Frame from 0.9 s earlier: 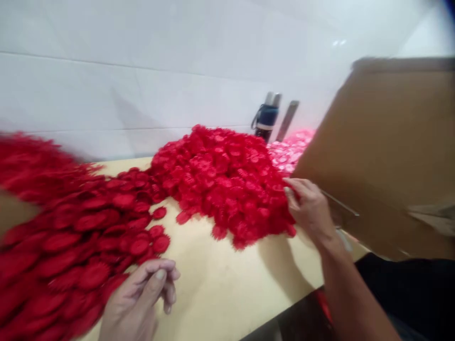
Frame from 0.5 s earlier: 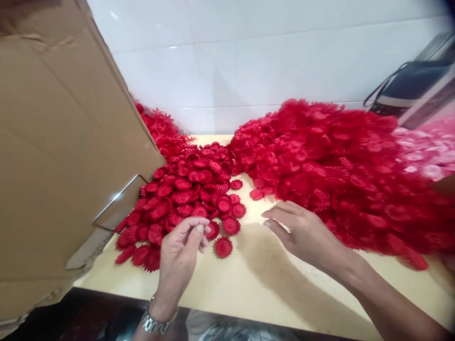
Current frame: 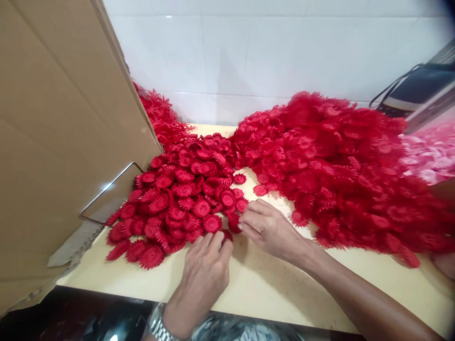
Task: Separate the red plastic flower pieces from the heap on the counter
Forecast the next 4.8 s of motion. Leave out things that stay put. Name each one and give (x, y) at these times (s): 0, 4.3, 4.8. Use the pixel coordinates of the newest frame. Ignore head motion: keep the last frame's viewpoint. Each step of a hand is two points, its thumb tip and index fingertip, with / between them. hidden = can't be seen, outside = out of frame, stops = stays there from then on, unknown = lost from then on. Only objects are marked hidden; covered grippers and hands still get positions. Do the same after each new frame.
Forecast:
small stack of red plastic flower pieces: (227, 236) outside outside
left hand: (222, 252)/(229, 252) (447, 255)/(424, 245) outside
right hand: (243, 223)/(245, 231) outside outside

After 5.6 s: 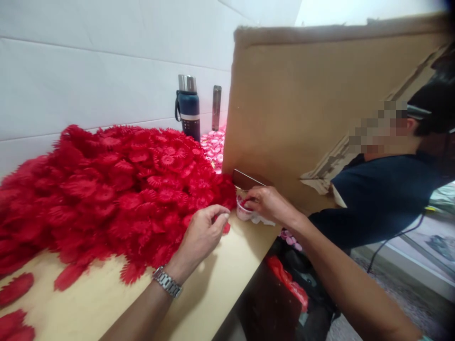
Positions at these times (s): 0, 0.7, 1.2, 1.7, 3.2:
small stack of red plastic flower pieces: (246, 202) (169, 272) outside outside hidden
left hand: (230, 215)/(235, 218) (153, 259)/(165, 240) outside outside outside

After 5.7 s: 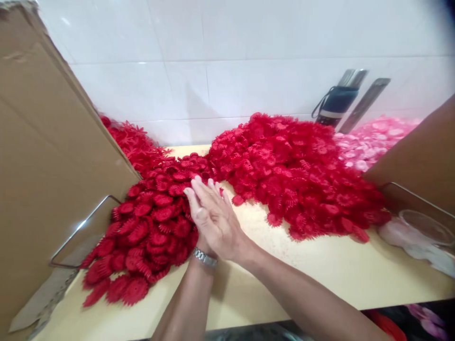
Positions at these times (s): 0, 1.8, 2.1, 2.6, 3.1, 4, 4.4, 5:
small stack of red plastic flower pieces: hidden (233, 219) (220, 215) (224, 209) hidden hidden hidden (227, 215)

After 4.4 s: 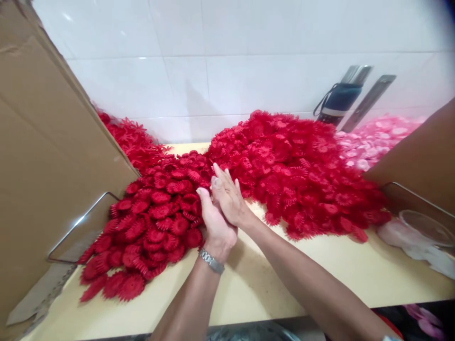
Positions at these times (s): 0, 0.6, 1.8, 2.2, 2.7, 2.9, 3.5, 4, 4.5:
small stack of red plastic flower pieces: hidden (225, 212) (234, 211) (236, 208) (239, 205) (240, 204) (246, 208) (262, 213) (265, 222)
left hand: (198, 188)/(222, 174) (209, 189)/(225, 188) (219, 188)/(232, 182) (200, 181)/(228, 169) (232, 192)/(238, 178) (235, 201)/(236, 187) (256, 204)/(246, 200) (266, 207)/(266, 205) (271, 214)/(272, 207)
right hand: (212, 187)/(212, 169) (228, 176)/(220, 176) (223, 168)/(215, 165) (217, 182)/(219, 164) (233, 179)/(230, 162) (255, 182)/(245, 167) (276, 206)/(264, 204) (255, 222)/(263, 213) (268, 212)/(266, 220)

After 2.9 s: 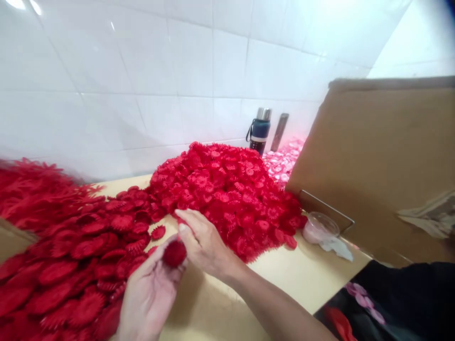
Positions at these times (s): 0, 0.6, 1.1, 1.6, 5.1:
small stack of red plastic flower pieces: (175, 253) (180, 257) (197, 258) (202, 267) (193, 260)
left hand: (169, 250)/(169, 233) (191, 249)/(182, 246) (197, 252)/(202, 247) (204, 258)/(208, 247) (196, 255)/(193, 248)
right hand: (181, 228)/(173, 211) (210, 246)/(201, 245) (192, 271)/(200, 256) (206, 253)/(206, 262) (227, 254)/(224, 242)

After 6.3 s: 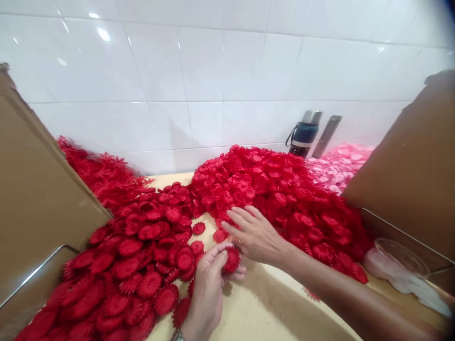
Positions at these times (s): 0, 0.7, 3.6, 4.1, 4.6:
large heap of red plastic flower pieces: (274, 201) (266, 197) (254, 198) (260, 199) (265, 203)
left hand: (231, 249)/(233, 246) (233, 251)/(234, 247) (240, 253)/(234, 246) (239, 252)/(237, 249) (227, 247)/(226, 243)
right hand: (233, 239)/(224, 224) (261, 239)/(258, 240) (281, 186)/(285, 177) (288, 184)/(293, 162) (302, 174)/(301, 161)

